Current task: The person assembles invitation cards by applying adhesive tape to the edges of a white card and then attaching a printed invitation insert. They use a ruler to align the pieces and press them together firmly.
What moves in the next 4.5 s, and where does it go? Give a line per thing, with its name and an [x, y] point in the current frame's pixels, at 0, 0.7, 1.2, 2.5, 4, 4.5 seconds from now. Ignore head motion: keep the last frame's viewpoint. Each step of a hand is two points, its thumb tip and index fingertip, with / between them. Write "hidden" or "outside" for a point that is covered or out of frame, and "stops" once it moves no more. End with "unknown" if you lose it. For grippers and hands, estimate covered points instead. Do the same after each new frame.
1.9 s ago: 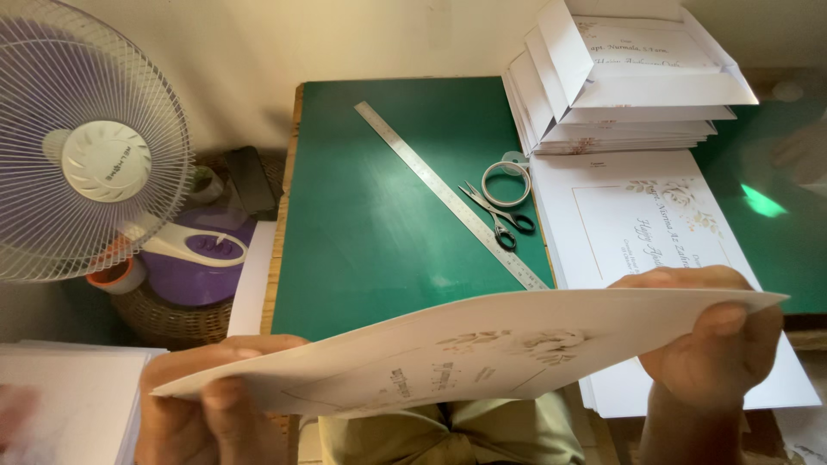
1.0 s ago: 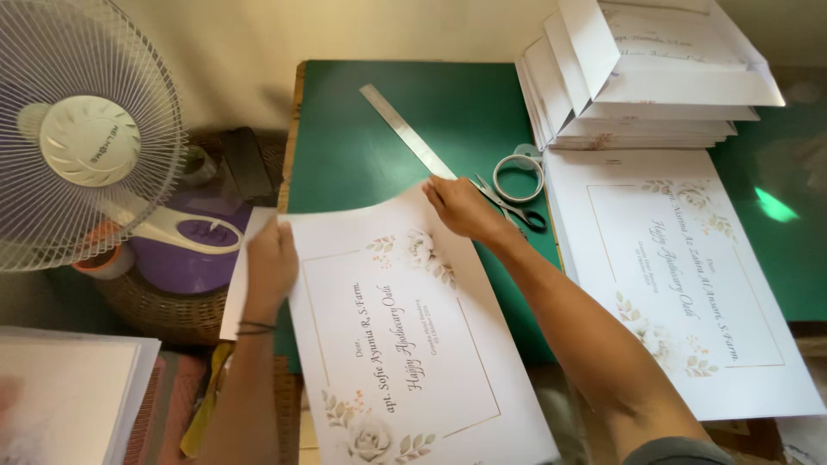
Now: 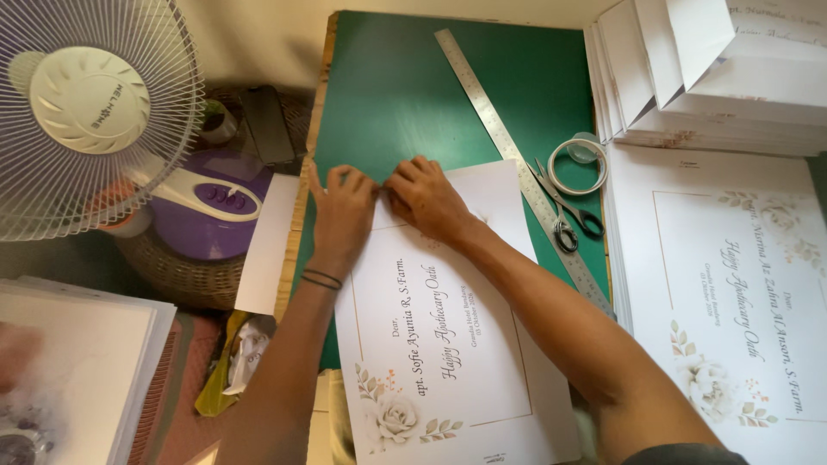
left hand: [377, 195]/[374, 188] [351, 234]/[322, 208] [352, 239]/[320, 210] [359, 238]/[325, 210] stops
right hand: [394, 197]/[388, 191] [436, 210]/[429, 186] [322, 176]/[322, 177] [324, 180]/[331, 179] [351, 200]/[347, 198] [440, 213]/[445, 207]

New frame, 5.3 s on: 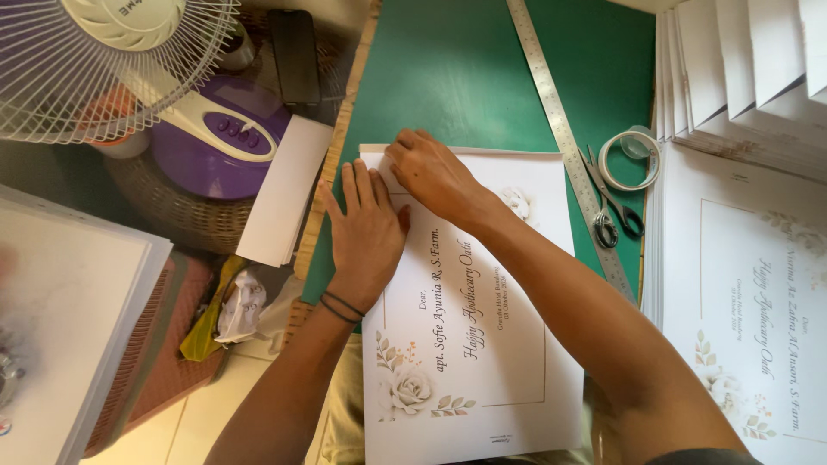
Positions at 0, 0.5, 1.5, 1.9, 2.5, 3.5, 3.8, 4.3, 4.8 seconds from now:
right hand: [399, 169]/[395, 161] [409, 174]/[396, 174] [368, 148]/[373, 128] [375, 142]/[392, 141] [371, 145]/[381, 139] [388, 135]/[389, 130] [386, 134]/[384, 127] [376, 135]/[375, 123] [383, 135]/[391, 140]

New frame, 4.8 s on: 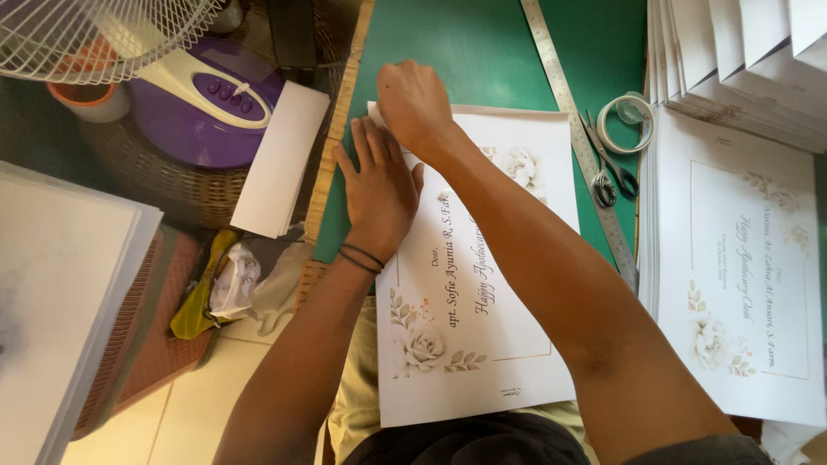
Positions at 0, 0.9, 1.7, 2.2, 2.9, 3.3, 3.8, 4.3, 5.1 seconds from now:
white floral printed invitation card: [477, 258] [480, 261] [479, 263] [478, 262] [476, 265] [473, 276] [473, 270] [475, 273] [478, 278]
thin white tape backing strip: hidden hidden hidden [411, 109] [520, 118] hidden hidden hidden hidden
right hand: [392, 98]/[401, 103] [420, 104]/[428, 106] [409, 112]/[415, 111] [424, 99]/[430, 102] [564, 117]/[562, 122] outside [455, 209]/[461, 202] [673, 221]/[689, 204] [525, 161]/[540, 116]

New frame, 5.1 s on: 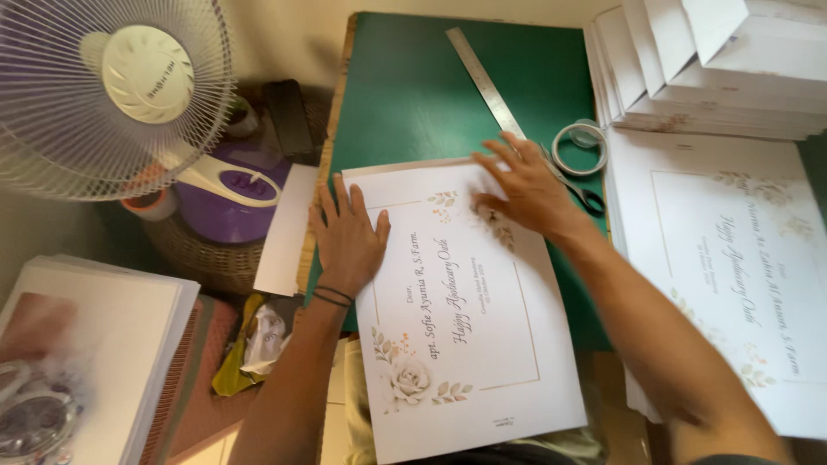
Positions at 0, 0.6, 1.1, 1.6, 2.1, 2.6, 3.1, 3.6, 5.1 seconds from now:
white floral printed invitation card: [455, 305] [456, 302] [447, 307] [435, 172] [438, 292] [443, 287] [446, 286] [443, 294] [437, 287]
left hand: [383, 212]/[350, 187] [375, 205]/[362, 176] [372, 211]/[327, 181] [311, 191]/[317, 185] [342, 199]/[336, 185] [354, 189]/[331, 166] [384, 185]/[384, 169] [350, 207]/[331, 188] [367, 217]/[335, 188]
right hand: [475, 194]/[477, 154] [462, 180]/[470, 178] [425, 216]/[425, 163] [456, 290]/[443, 280] [490, 164]/[509, 118] [400, 166]/[394, 162] [397, 189]/[402, 174] [468, 181]/[471, 184] [331, 162]/[336, 155]

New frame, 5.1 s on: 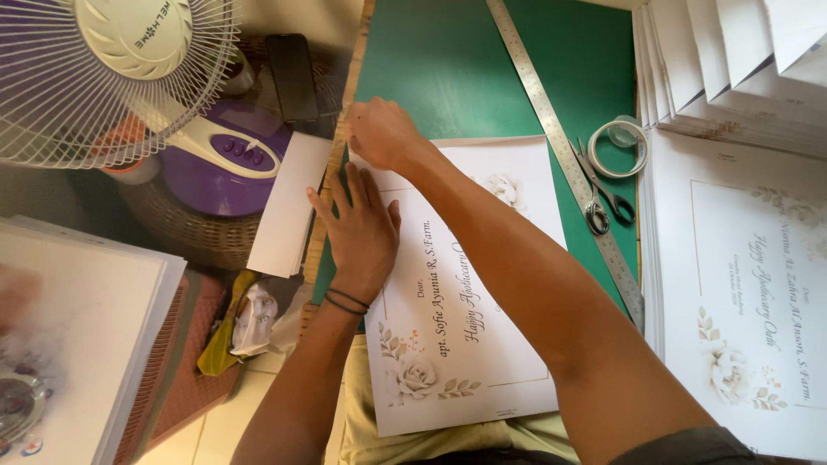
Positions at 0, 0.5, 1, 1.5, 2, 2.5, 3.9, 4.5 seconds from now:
white floral printed invitation card: [463, 284] [466, 283] [465, 281] [467, 281] [466, 282] [466, 285] [440, 276] [465, 291]
thin white tape backing strip: hidden hidden hidden hidden [404, 151] [446, 137] hidden hidden
left hand: [393, 204]/[360, 170] [393, 203]/[360, 170] [396, 202]/[360, 168] [394, 202]/[361, 169] [395, 200]/[358, 167] [397, 201]/[361, 168] [402, 189]/[383, 161] [382, 180]/[379, 155]
right hand: [354, 138]/[359, 130] [364, 143]/[366, 143] [353, 143]/[359, 130] [366, 133]/[375, 134] [439, 146]/[439, 142] [432, 154]/[459, 138] [702, 205]/[747, 158] [469, 168]/[474, 162]

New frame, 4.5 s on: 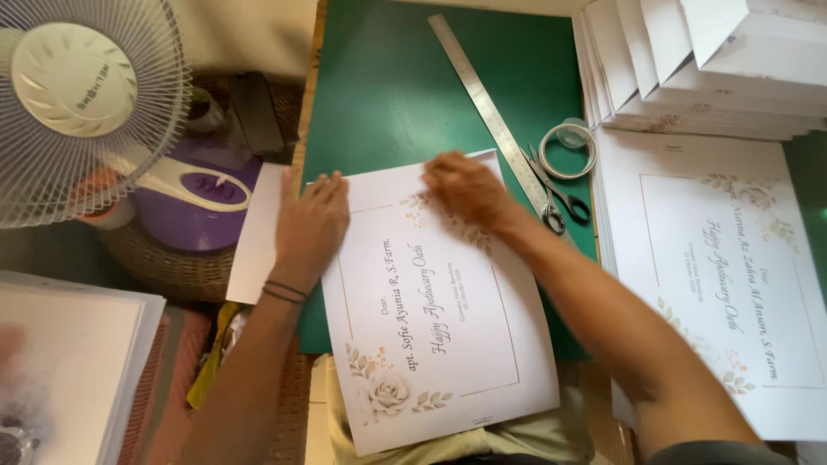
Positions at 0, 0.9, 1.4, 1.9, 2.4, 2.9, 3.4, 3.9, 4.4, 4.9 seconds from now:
white floral printed invitation card: [433, 300] [424, 279] [394, 222] [397, 227] [402, 220] [403, 216] [403, 216] [403, 216] [403, 216] [412, 220]
long steel ruler: [517, 160] [508, 173] [485, 197] [425, 188] [429, 181] [432, 181] [440, 183] [442, 184] [428, 202] [426, 196]
left hand: [346, 202]/[342, 179] [424, 400]/[457, 328] [422, 371]/[404, 260] [407, 150]/[374, 106] [400, 144]/[375, 105] [398, 143]/[372, 104] [399, 143]/[374, 105] [414, 141]/[379, 109] [425, 248]/[395, 150] [433, 248]/[393, 144]
right hand: [428, 182]/[432, 177] [549, 337]/[552, 277] [525, 357]/[512, 297] [449, 356]/[460, 311] [451, 351]/[458, 307] [455, 359]/[468, 295] [455, 362]/[466, 300] [458, 355]/[466, 303] [516, 342]/[533, 290] [489, 157]/[441, 166]

